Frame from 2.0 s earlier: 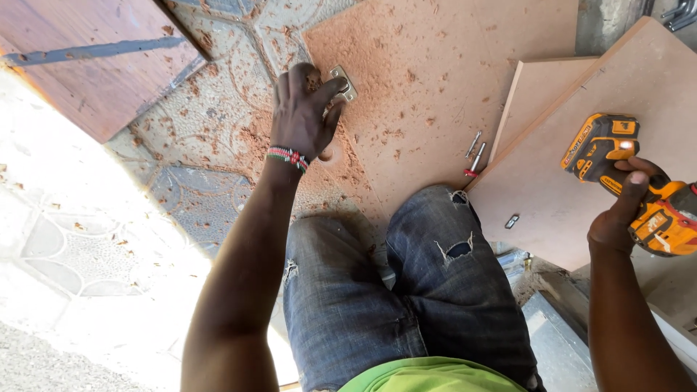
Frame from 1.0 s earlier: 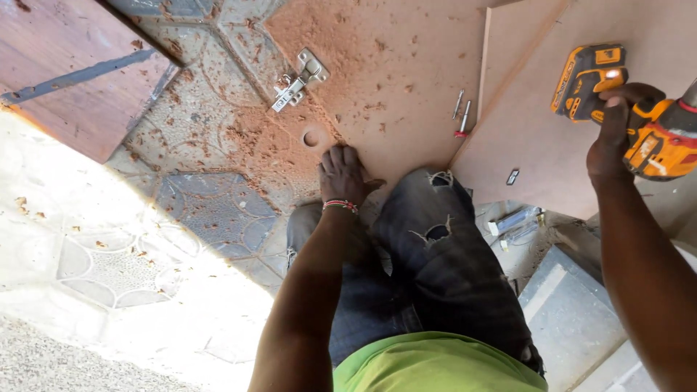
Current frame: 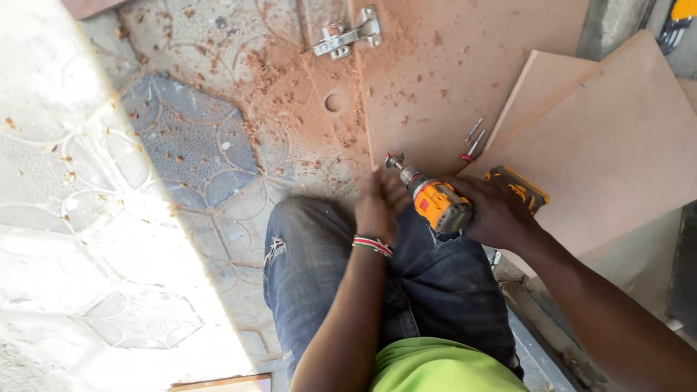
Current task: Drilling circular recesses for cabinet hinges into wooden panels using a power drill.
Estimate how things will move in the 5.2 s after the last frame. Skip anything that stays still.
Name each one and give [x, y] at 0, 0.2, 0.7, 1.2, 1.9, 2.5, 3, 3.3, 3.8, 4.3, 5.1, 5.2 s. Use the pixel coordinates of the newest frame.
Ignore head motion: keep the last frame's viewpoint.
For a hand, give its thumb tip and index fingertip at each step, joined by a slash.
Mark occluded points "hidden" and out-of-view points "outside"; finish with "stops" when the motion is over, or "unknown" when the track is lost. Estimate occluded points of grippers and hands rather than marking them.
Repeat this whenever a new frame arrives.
orange cordless drill: [463, 199] [444, 207] [449, 207] [422, 216] [432, 219] [436, 215] [431, 179] [424, 177] [423, 177] [422, 176] [382, 167] [386, 167]
left hand: [374, 168]/[384, 177] [407, 175]/[401, 180] [415, 184]/[410, 190] [382, 181]/[395, 183] [414, 180]/[417, 185] [411, 184]/[416, 187] [409, 180]/[410, 180] [404, 181]/[408, 180] [404, 182]/[407, 182] [401, 182]/[406, 182] [352, 205]/[344, 184] [357, 206]/[349, 185]
right hand: [463, 213]/[444, 179] [445, 221]/[424, 189] [446, 227]/[432, 192] [428, 234]/[422, 210] [418, 241]/[412, 216] [421, 235]/[410, 207] [398, 191]/[393, 194] [394, 190]/[390, 190] [393, 190]/[387, 190] [392, 190]/[389, 189] [388, 185]/[396, 187] [392, 187]/[400, 191]

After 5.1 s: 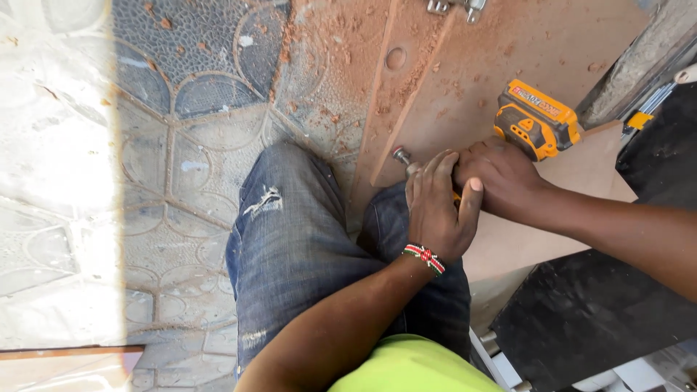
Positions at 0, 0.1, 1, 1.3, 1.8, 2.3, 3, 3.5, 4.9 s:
orange cordless drill: [495, 152] [498, 153] [499, 153] [498, 152] [499, 159] [497, 163] [496, 167] [492, 167] [501, 178]
left hand: [477, 183]/[457, 154] [477, 185]/[456, 156] [457, 185]/[458, 152] [458, 182]/[458, 151] [461, 182]/[463, 150] [463, 183]/[467, 153] [466, 182]/[472, 151] [467, 182]/[472, 151] [324, 103]/[288, 61]
right hand: [465, 168]/[472, 174] [467, 172]/[475, 179] [467, 184]/[479, 184] [466, 182]/[478, 182] [461, 184]/[472, 187] [446, 188]/[457, 191] [440, 190]/[452, 197] [435, 190]/[452, 197] [504, 203]/[480, 182]

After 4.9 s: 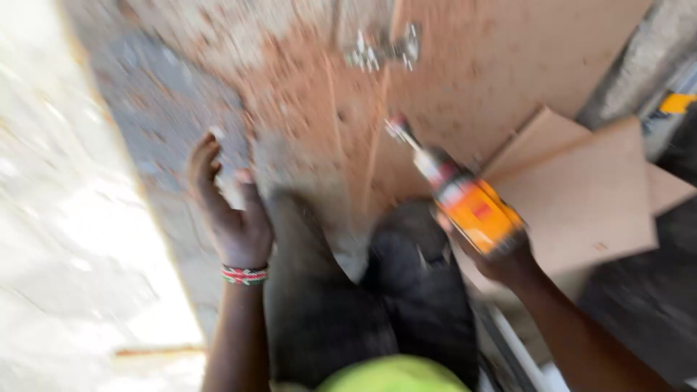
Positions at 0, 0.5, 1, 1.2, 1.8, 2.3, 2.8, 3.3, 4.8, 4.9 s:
orange cordless drill: [470, 205] [488, 263] [484, 263] [464, 246] [453, 233] [452, 230] [448, 230] [447, 230] [472, 225] [472, 225]
left hand: [254, 180]/[216, 153] [316, 158]/[303, 149] [347, 142]/[336, 123] [333, 154]/[331, 141] [437, 199]/[423, 202] [434, 194]/[419, 197] [431, 192]/[419, 196] [428, 189]/[419, 194] [451, 218]/[463, 220] [452, 217]/[463, 218]
right hand: [474, 232]/[451, 209] [471, 287]/[492, 254] [468, 274]/[472, 236] [460, 256]/[457, 214] [454, 253]/[441, 208] [448, 251]/[438, 203] [444, 250]/[441, 204] [439, 246]/[437, 206] [430, 240]/[445, 234] [429, 240]/[446, 234]

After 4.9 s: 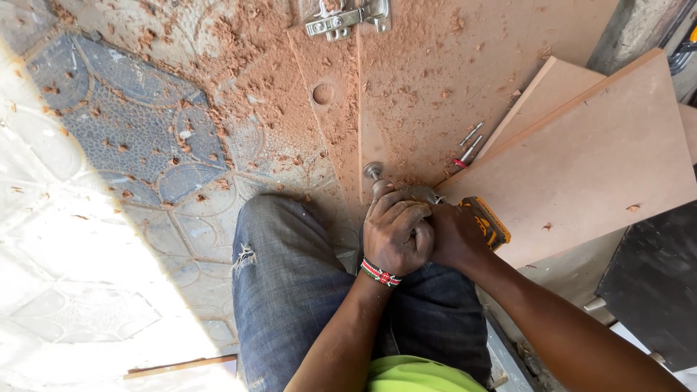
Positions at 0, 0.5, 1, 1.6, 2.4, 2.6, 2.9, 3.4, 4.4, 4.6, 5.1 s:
right hand: [412, 237]/[429, 228] [412, 238]/[428, 230] [411, 237]/[429, 231] [406, 234]/[424, 227] [409, 232]/[427, 225] [406, 232]/[426, 227] [407, 235]/[425, 227] [404, 224]/[427, 226] [405, 225]/[429, 225] [403, 222]/[428, 226] [407, 226]/[431, 227]

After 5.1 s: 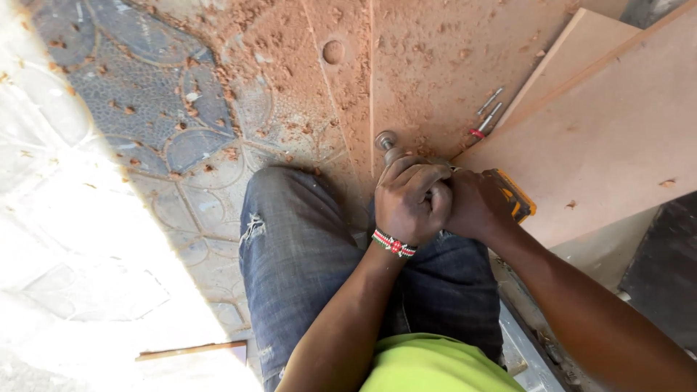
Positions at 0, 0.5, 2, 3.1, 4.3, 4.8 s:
orange cordless drill: [465, 189] [468, 195] [461, 178] [454, 187] [457, 217] [452, 242]
left hand: [435, 182]/[452, 175] [436, 181]/[453, 173] [431, 172]/[448, 161] [455, 170]/[464, 164] [323, 104]/[214, 66] [300, 103]/[255, 82]
right hand: [431, 205]/[457, 206] [431, 205]/[459, 206] [428, 198]/[456, 196] [426, 205]/[438, 197] [453, 238]/[444, 202] [446, 260]/[444, 221]

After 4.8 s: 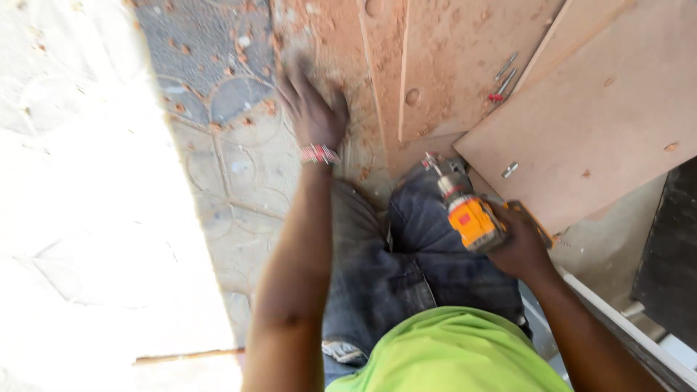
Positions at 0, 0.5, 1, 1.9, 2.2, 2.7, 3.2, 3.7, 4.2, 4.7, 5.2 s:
orange cordless drill: [481, 220] [473, 241] [474, 232] [469, 204] [457, 185] [476, 203] [466, 222] [460, 222] [455, 219] [450, 225] [468, 202]
large wooden panel with hinge recesses: [474, 38] [474, 38] [444, 53] [458, 37] stops
left hand: [341, 90]/[307, 63] [348, 122]/[352, 125] [382, 158]/[376, 153] [375, 158]/[376, 163] [414, 155]/[412, 164] [412, 163]/[401, 155] [398, 189]/[395, 183] [341, 169]/[310, 150] [388, 180]/[378, 193] [321, 153]/[322, 172] [424, 168]/[411, 185]
right hand: [476, 238]/[473, 201] [462, 249]/[471, 212] [464, 243]/[474, 211] [468, 224]/[450, 180] [460, 195]/[428, 171] [475, 226]/[445, 188] [465, 244]/[440, 213] [461, 239]/[435, 211] [457, 238]/[431, 211] [454, 242]/[424, 215] [460, 218]/[441, 185]

